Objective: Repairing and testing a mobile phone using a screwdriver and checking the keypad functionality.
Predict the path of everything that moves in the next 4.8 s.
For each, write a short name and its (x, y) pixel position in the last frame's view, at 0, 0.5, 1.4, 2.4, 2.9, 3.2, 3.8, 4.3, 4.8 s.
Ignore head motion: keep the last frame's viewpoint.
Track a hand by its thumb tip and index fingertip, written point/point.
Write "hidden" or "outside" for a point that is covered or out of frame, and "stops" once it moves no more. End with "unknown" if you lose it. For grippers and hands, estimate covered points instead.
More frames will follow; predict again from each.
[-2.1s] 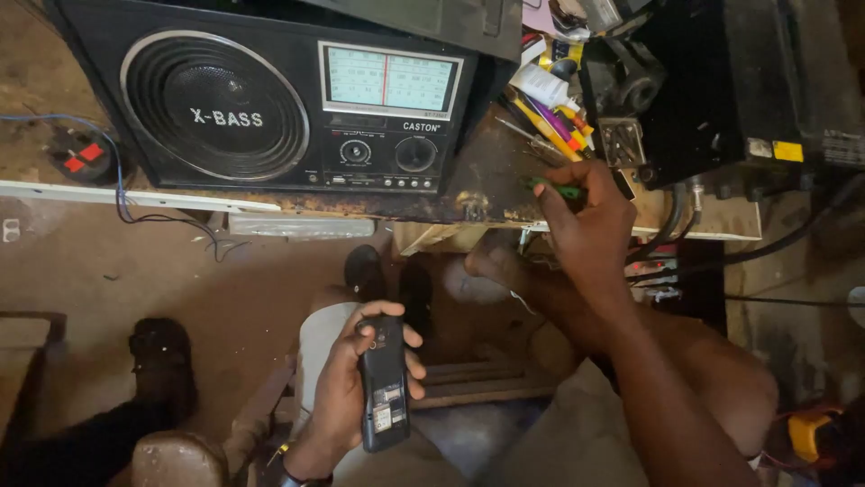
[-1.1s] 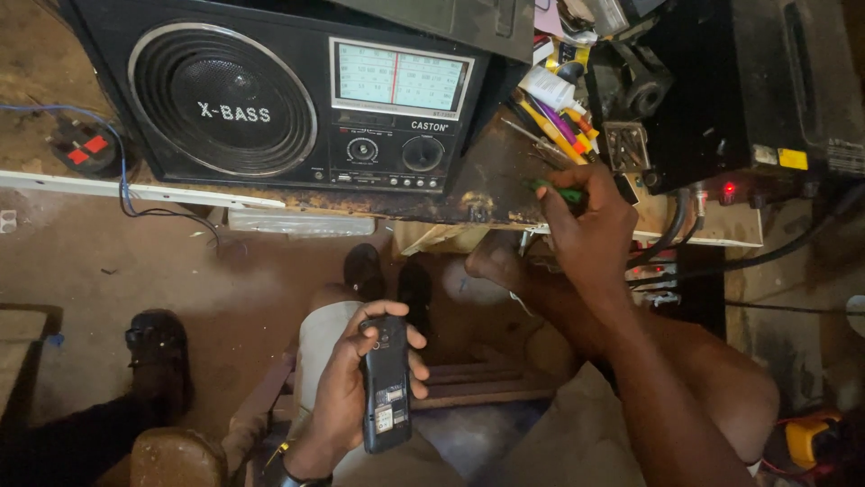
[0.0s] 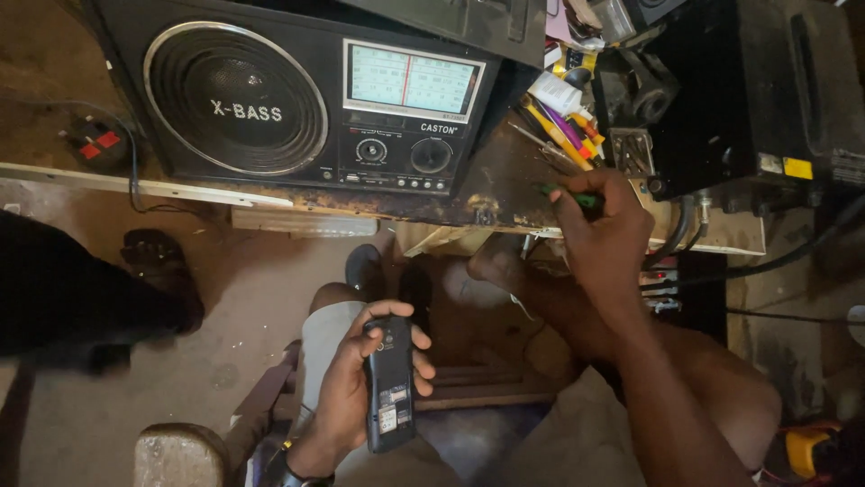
green screwdriver: (564, 196) (561, 195) (465, 328) (466, 335) (464, 340) (465, 341) (466, 342) (448, 347) (435, 349)
left hand: (377, 329)/(411, 313) (378, 328)/(410, 314) (346, 310)/(397, 307) (384, 323)/(391, 318) (386, 325)/(393, 321) (389, 327)/(394, 320) (339, 312)/(408, 316) (349, 315)/(407, 322) (351, 312)/(402, 324)
right hand: (560, 191)/(568, 190) (559, 192)/(564, 188) (473, 340)/(474, 319) (475, 352)/(470, 325) (474, 361)/(470, 332) (472, 357)/(471, 330) (474, 361)/(462, 334) (471, 372)/(455, 357) (438, 371)/(444, 359)

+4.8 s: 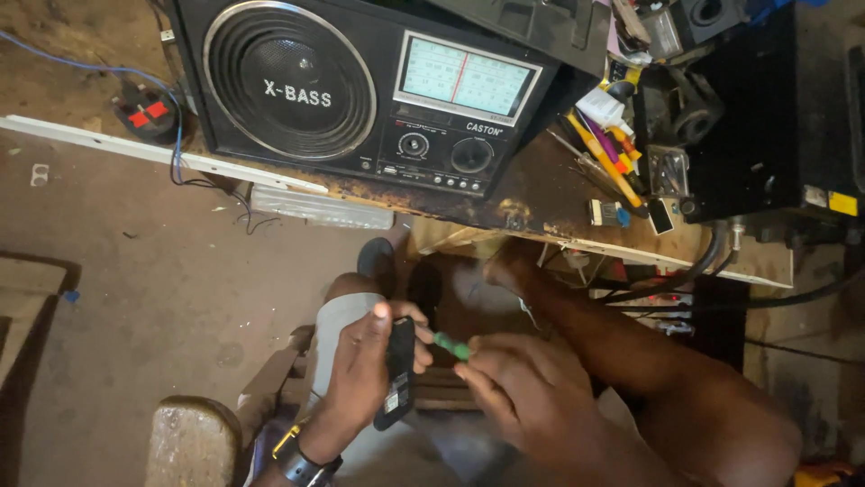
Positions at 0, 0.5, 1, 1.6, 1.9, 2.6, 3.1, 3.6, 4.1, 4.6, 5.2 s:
black mobile phone: (397, 372) (400, 373) (401, 376) (404, 380) (405, 383) (393, 366) (394, 365) (395, 355) (398, 358) (390, 346) (395, 330)
green screwdriver: (462, 352) (464, 356) (469, 355) (469, 354) (466, 357) (610, 218) (605, 212) (609, 210) (603, 209) (627, 218) (466, 377)
left hand: (380, 306)/(426, 322) (384, 303)/(428, 323) (386, 305)/(430, 324) (390, 306)/(433, 329) (393, 309)/(436, 329) (353, 287)/(404, 301) (366, 302)/(410, 306) (363, 293)/(425, 299) (369, 293)/(436, 310) (358, 299)/(408, 291) (362, 294)/(431, 290)
right hand: (463, 375)/(471, 363) (468, 371)/(472, 359) (464, 367)/(470, 350) (457, 367)/(478, 344) (455, 369)/(466, 352) (595, 220)/(622, 199) (588, 212)/(612, 194) (598, 212)/(622, 192) (590, 213)/(617, 190) (620, 218)/(650, 204) (471, 384)/(480, 357)

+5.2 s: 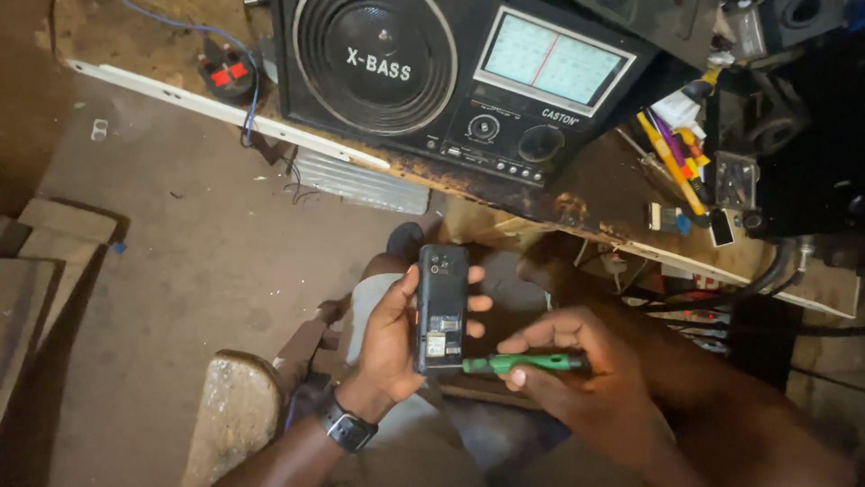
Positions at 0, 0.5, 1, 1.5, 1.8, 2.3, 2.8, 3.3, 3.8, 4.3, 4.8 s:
green screwdriver: (511, 364) (505, 365) (503, 372) (500, 375) (498, 376) (494, 382) (488, 392) (470, 389) (463, 387) stops
left hand: (414, 270)/(480, 274) (417, 268)/(480, 274) (411, 265)/(475, 273) (411, 266)/(473, 276) (411, 264)/(471, 275) (410, 266)/(469, 276) (406, 267)/(463, 272) (404, 266)/(460, 268) (403, 267)/(465, 268) (400, 265)/(456, 260) (399, 267)/(450, 260)
right hand: (516, 372)/(527, 346) (504, 378)/(516, 347) (506, 389)/(513, 356) (500, 393)/(508, 357) (499, 396)/(504, 363) (494, 401)/(492, 373) (484, 409)/(482, 386) (486, 412)/(484, 403) (491, 432)/(478, 418) (496, 431)/(480, 417) (491, 441)/(475, 421)

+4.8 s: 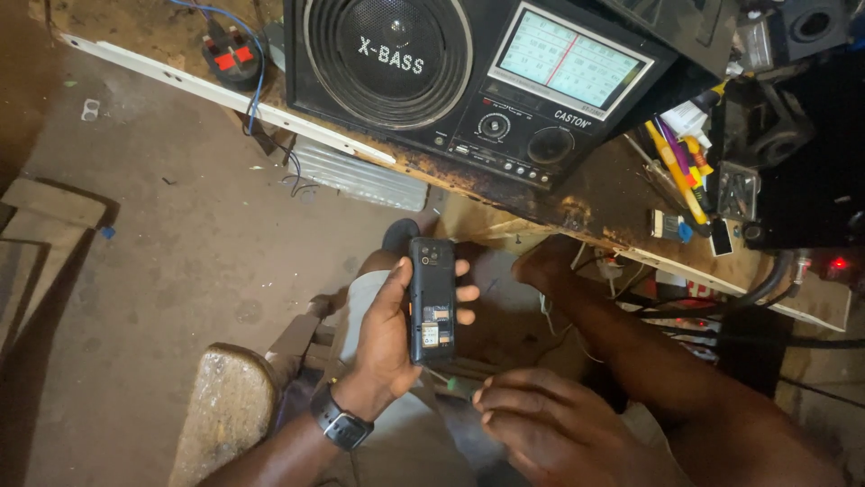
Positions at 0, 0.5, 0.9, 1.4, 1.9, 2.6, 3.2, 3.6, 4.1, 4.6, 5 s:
green screwdriver: (468, 390) (469, 389) (466, 388) (458, 389) (465, 389) (466, 388) (485, 394) (481, 393) (468, 389) (473, 391) (459, 387)
left hand: (403, 263)/(455, 258) (405, 262)/(460, 261) (405, 263)/(464, 265) (414, 264)/(449, 271) (378, 257)/(456, 256) (388, 260)/(457, 261) (386, 263)/(462, 261) (381, 261)/(457, 261) (385, 263)/(459, 263) (383, 260)/(457, 261) (404, 264)/(460, 261)
right hand: (497, 443)/(481, 423) (493, 441)/(482, 421) (490, 442)/(477, 422) (491, 439)/(469, 421) (494, 448)/(480, 423) (498, 428)/(478, 417) (491, 412)/(495, 383) (475, 418)/(486, 377) (471, 397)/(484, 381) (464, 403)/(479, 374) (469, 415)/(470, 395)

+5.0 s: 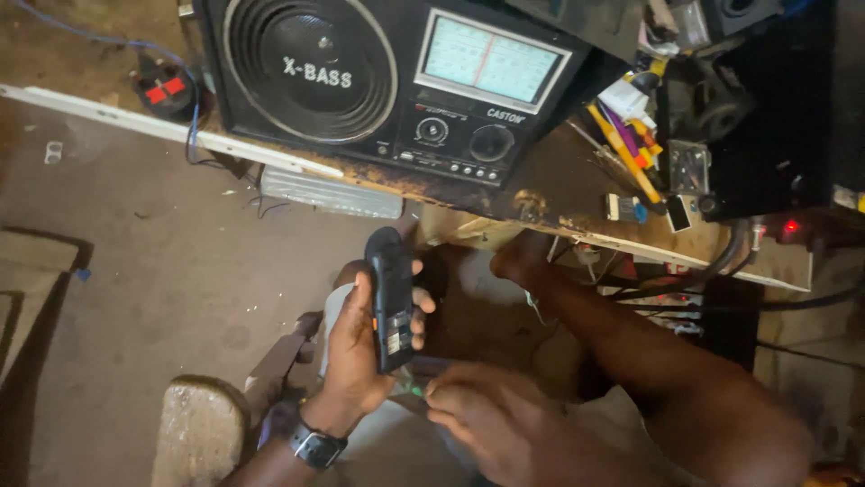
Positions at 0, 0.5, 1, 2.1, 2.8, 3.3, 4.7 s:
black mobile phone: (393, 308) (391, 307) (403, 309) (407, 310) (400, 292) (390, 288) (388, 288)
green screwdriver: (420, 392) (531, 327) (637, 195) (638, 190) (574, 298) (510, 347) (507, 346)
left hand: (360, 276)/(419, 267) (370, 274)/(413, 266) (367, 277)/(433, 261) (367, 278)/(444, 276) (356, 274)/(434, 256) (345, 271)/(424, 251) (342, 269)/(421, 250)
right hand: (433, 419)/(431, 399) (572, 364)/(550, 353) (631, 200)/(653, 187) (633, 195)/(654, 178) (579, 308)/(611, 289) (520, 361)/(533, 335) (516, 361)/(527, 334)

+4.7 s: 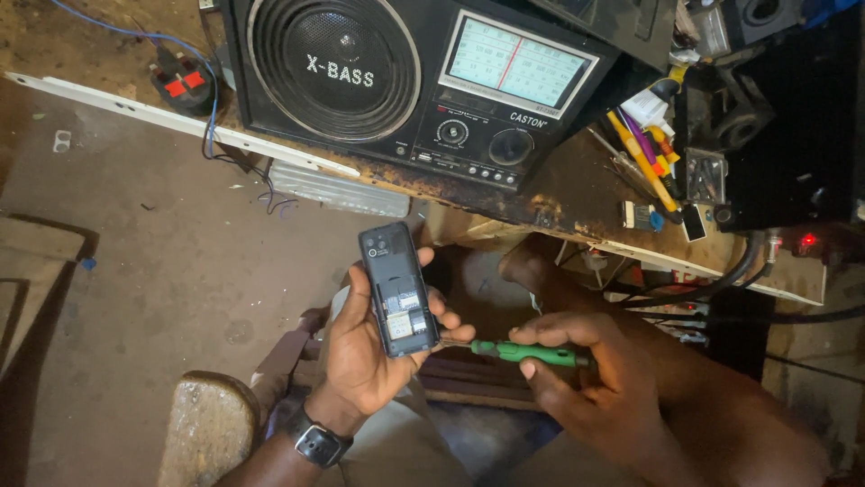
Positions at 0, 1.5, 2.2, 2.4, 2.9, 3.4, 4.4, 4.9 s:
black mobile phone: (399, 289) (396, 287) (401, 290) (399, 290) (404, 293) (402, 293) (418, 315) (420, 315)
green screwdriver: (518, 352) (467, 359) (475, 360) (468, 357) (469, 362) (461, 366) (639, 215) (644, 211)
left hand: (354, 269)/(432, 252) (358, 272)/(431, 255) (364, 276)/(435, 260) (361, 275)/(434, 258) (367, 279)/(437, 263) (364, 278)/(434, 263) (371, 284)/(451, 285) (374, 286)/(452, 288)
right hand: (526, 367)/(539, 340) (475, 379)/(478, 370) (463, 371)/(487, 372) (477, 373)/(478, 368) (456, 377)/(477, 369) (460, 394)/(461, 379) (638, 214)/(641, 205) (639, 214)/(647, 204)

